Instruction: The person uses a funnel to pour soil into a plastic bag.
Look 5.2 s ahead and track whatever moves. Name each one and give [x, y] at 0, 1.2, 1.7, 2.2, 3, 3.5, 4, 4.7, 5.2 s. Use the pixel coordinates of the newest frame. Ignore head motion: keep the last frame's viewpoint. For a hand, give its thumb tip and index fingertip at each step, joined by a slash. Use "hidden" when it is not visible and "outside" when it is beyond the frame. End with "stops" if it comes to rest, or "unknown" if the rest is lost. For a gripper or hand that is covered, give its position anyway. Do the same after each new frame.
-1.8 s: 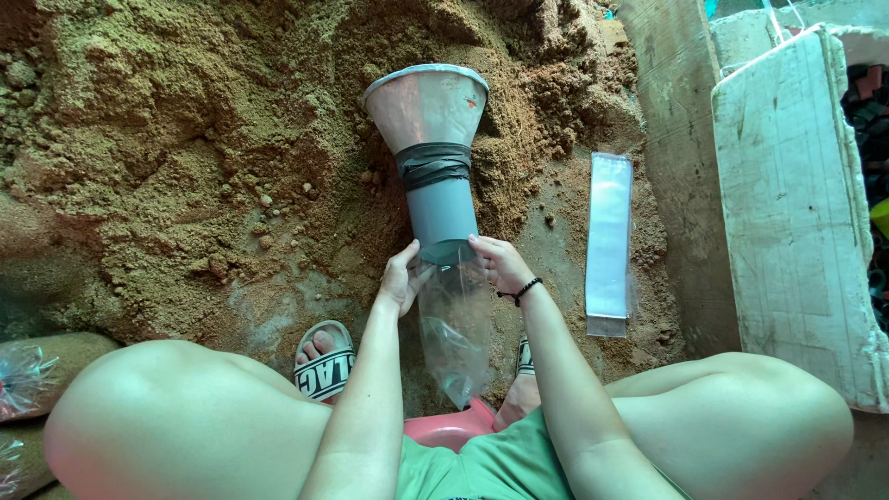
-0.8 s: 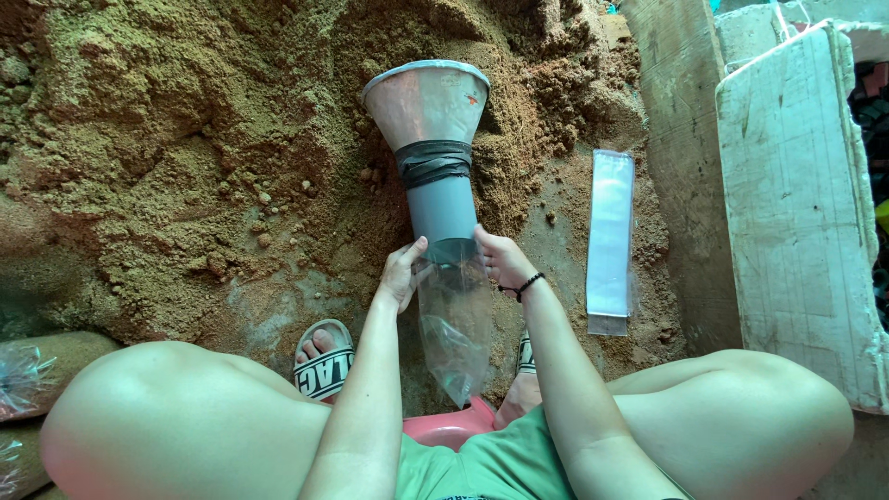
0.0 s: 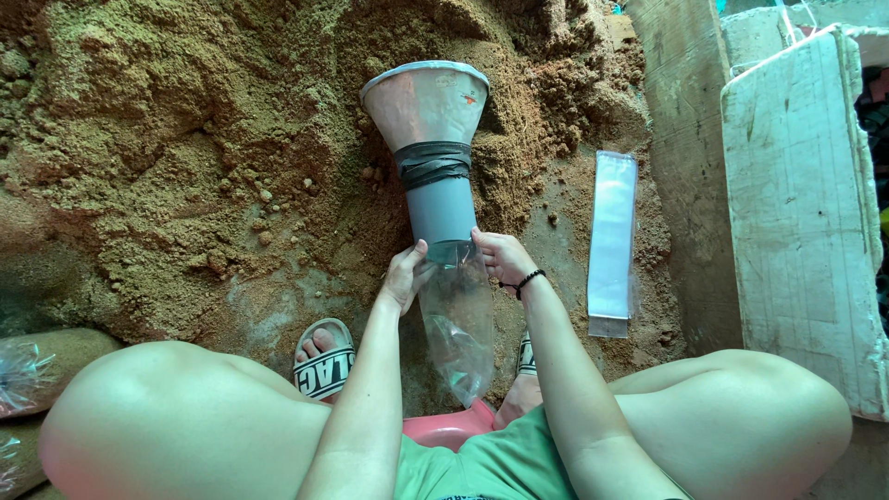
left hand: [430, 234]/[434, 240] [432, 227]/[428, 242] [434, 229]/[428, 246] [437, 230]/[424, 251] [431, 224]/[427, 244] [429, 220]/[427, 232] [405, 218]/[419, 230] [409, 235]/[414, 228] [417, 226]/[419, 228]
right hand: [466, 233]/[461, 239] [466, 231]/[462, 242] [460, 219]/[479, 246] [460, 219]/[468, 247] [455, 222]/[462, 245] [462, 220]/[463, 244] [462, 217]/[464, 241] [465, 224]/[460, 239] [466, 223]/[460, 235]

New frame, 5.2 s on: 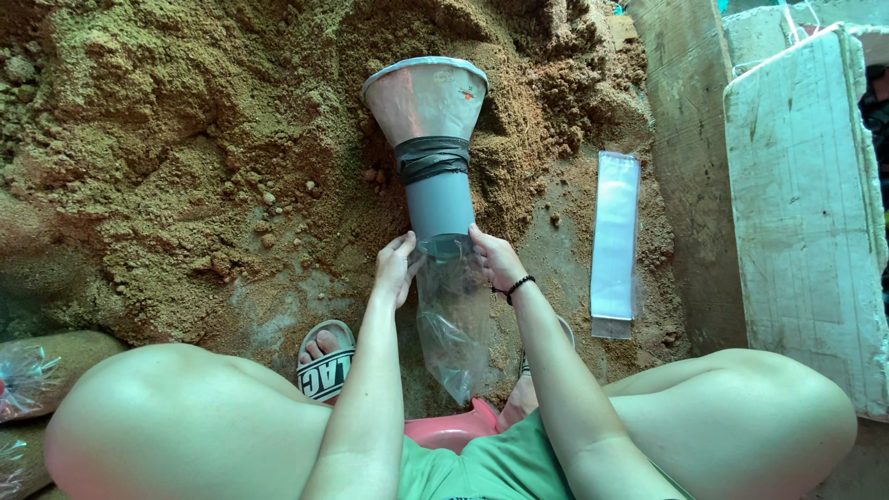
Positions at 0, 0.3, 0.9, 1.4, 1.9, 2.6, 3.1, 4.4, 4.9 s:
left hand: [417, 230]/[419, 231] [421, 230]/[417, 232] [421, 227]/[421, 231] [430, 226]/[418, 236] [429, 224]/[425, 234] [429, 221]/[421, 235] [432, 220]/[420, 237] [439, 214]/[412, 209] [436, 221]/[415, 224]
right hand: [465, 226]/[460, 238] [463, 228]/[460, 241] [460, 230]/[460, 238] [455, 230]/[460, 239] [458, 229]/[468, 240] [460, 224]/[468, 239] [462, 217]/[466, 238] [442, 215]/[456, 229] [449, 226]/[468, 234]

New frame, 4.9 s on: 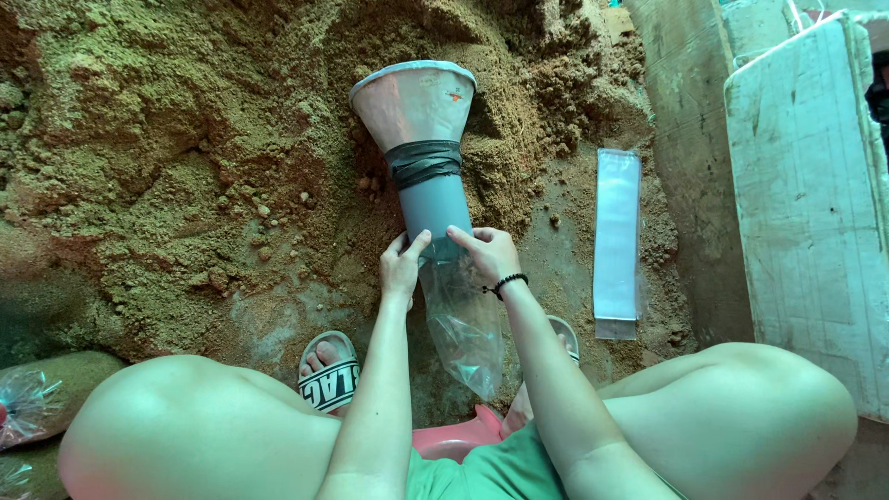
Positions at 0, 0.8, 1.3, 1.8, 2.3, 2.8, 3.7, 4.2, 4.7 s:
metal funnel with taped gray pipe: [424, 160] [422, 153] [421, 135] [419, 130] [421, 142] [463, 160] [508, 325] [495, 323] [487, 313]
clear plastic bag: [463, 322] [458, 309] [457, 316] [447, 314] [447, 312] [521, 333] [566, 462] [546, 458] [536, 448]
left hand: [433, 232]/[413, 234] [426, 223]/[410, 228] [412, 198]/[408, 218] [410, 201]/[395, 184] [414, 201]/[399, 194] [498, 240]/[440, 213] [551, 412]/[473, 367] [536, 415]/[465, 356] [523, 406]/[464, 339]
right hand: [446, 237]/[467, 242] [441, 221]/[462, 227] [433, 206]/[445, 222] [423, 203]/[432, 224] [422, 207]/[433, 214] [480, 241]/[486, 236] [526, 390]/[530, 388] [501, 393]/[507, 376] [500, 393]/[502, 375]

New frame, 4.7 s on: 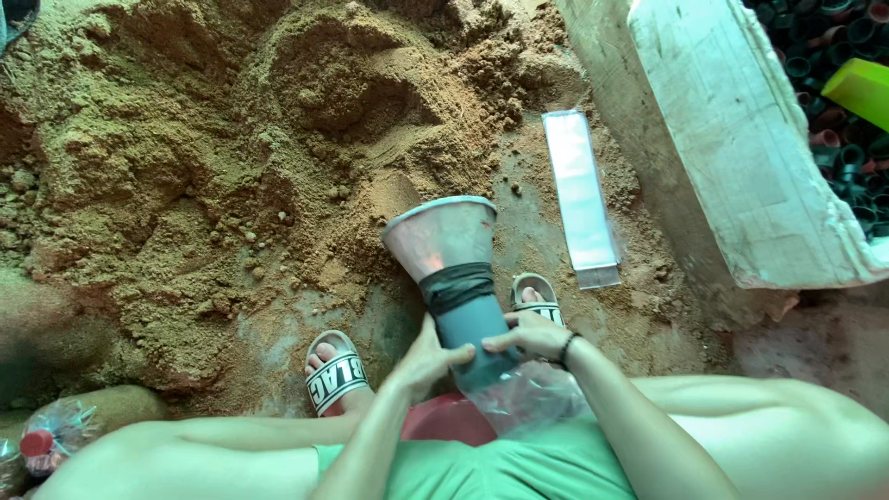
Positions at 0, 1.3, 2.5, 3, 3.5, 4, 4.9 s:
metal funnel with taped gray pipe: [456, 283] [435, 242] [418, 215] [400, 164] [391, 142] [396, 142] [371, 114]
clear plastic bag: [525, 397] [489, 347] [466, 320] [445, 274] [433, 252] [441, 256] hidden
left hand: [494, 353]/[439, 311] [452, 301]/[416, 289] [439, 273]/[411, 261] [417, 215]/[391, 209] [413, 203]/[381, 192] [421, 206]/[383, 190] [418, 229]/[368, 187]
right hand: [484, 355]/[490, 343] [450, 303]/[464, 287] [426, 259]/[459, 257] [410, 208]/[441, 210] [386, 191]/[420, 179] [399, 193]/[428, 175] [404, 235]/[426, 157]

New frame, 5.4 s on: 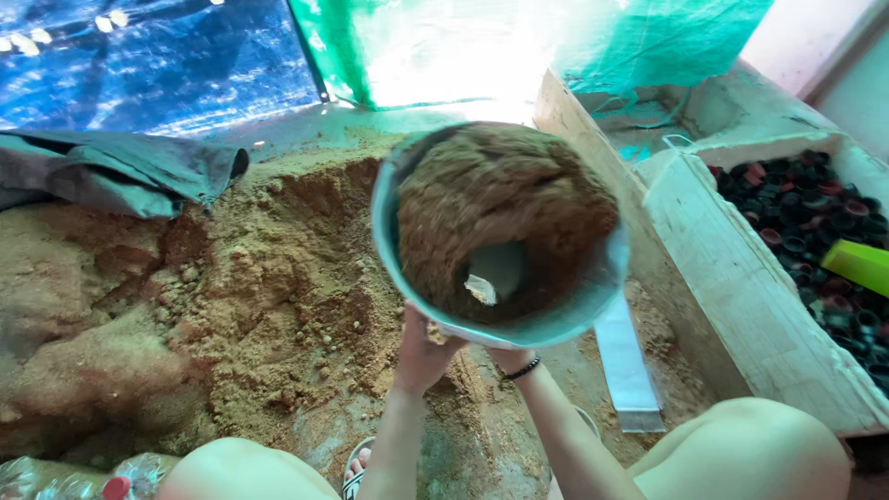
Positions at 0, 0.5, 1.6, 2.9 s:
metal funnel with taped gray pipe: [497, 243] [495, 242] [480, 271] [489, 263]
left hand: [483, 338]/[448, 290] [483, 357]/[442, 314] [490, 376]/[442, 330] [486, 368]/[457, 321]
right hand: [465, 343]/[482, 300] [461, 345]/[470, 319] [472, 370]/[485, 343] [473, 370]/[485, 337]

